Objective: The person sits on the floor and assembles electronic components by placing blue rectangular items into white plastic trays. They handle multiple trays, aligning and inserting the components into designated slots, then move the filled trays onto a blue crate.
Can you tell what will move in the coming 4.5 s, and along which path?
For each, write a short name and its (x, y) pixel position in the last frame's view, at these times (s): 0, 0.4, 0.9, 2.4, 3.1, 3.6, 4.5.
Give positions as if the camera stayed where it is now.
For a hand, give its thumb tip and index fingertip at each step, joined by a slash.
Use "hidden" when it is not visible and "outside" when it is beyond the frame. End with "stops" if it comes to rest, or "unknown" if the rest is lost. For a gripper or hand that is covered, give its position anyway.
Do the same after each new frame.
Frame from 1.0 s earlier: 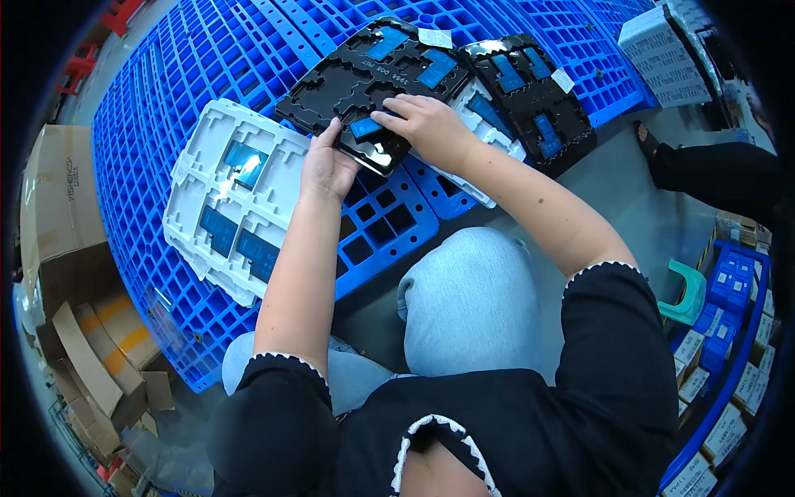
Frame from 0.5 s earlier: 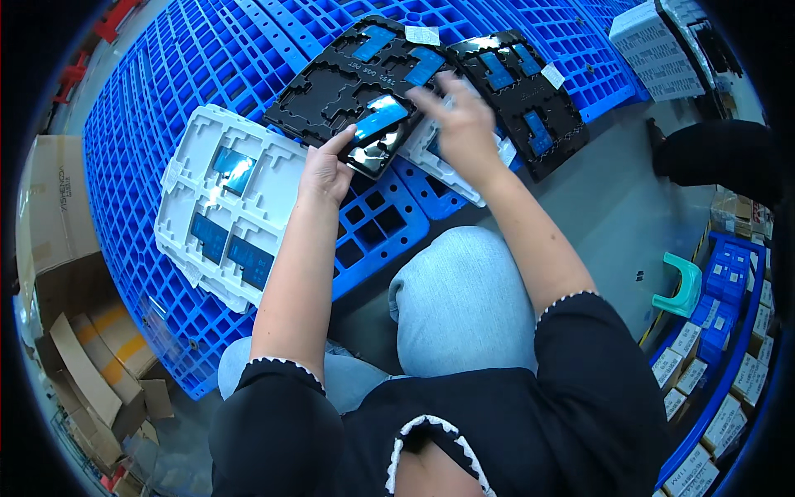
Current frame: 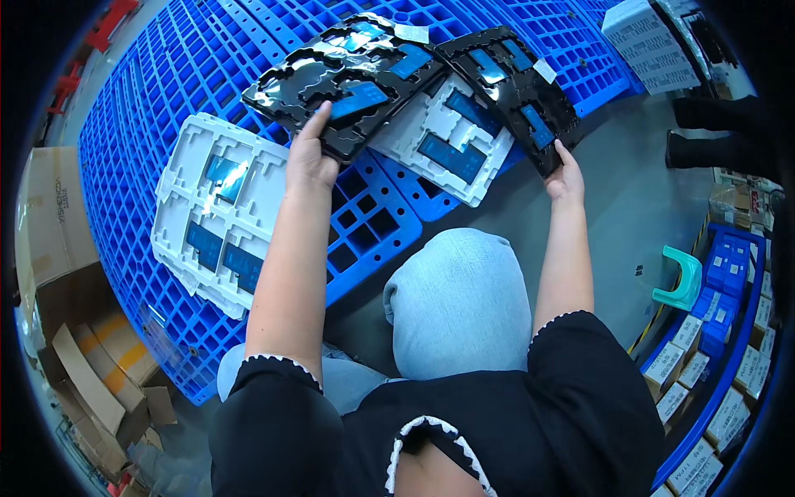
black plastic tray with blue components: (344, 83) (324, 85) (209, 155) (220, 217) (183, 188) stops
black plastic tray with blue components: (513, 91) (540, 80) (480, 61) (297, 96) (223, 212) (223, 229) (223, 229)
white plastic tray with blue components: (446, 132) (446, 132) (446, 132) (446, 132) (446, 132) (446, 132) (484, 110)
left hand: (325, 102)/(330, 102) (293, 110)/(298, 109) (173, 232)/(188, 217) (220, 286)/(207, 277) (171, 252)/(159, 244) (211, 250)/(187, 228) (200, 246)/(180, 231)
right hand: (556, 140)/(551, 139) (580, 141)/(573, 132) (562, 128)/(549, 110) (408, 94)/(393, 86) (245, 254)/(242, 236) (425, 136)/(455, 114) (548, 159)/(547, 145)

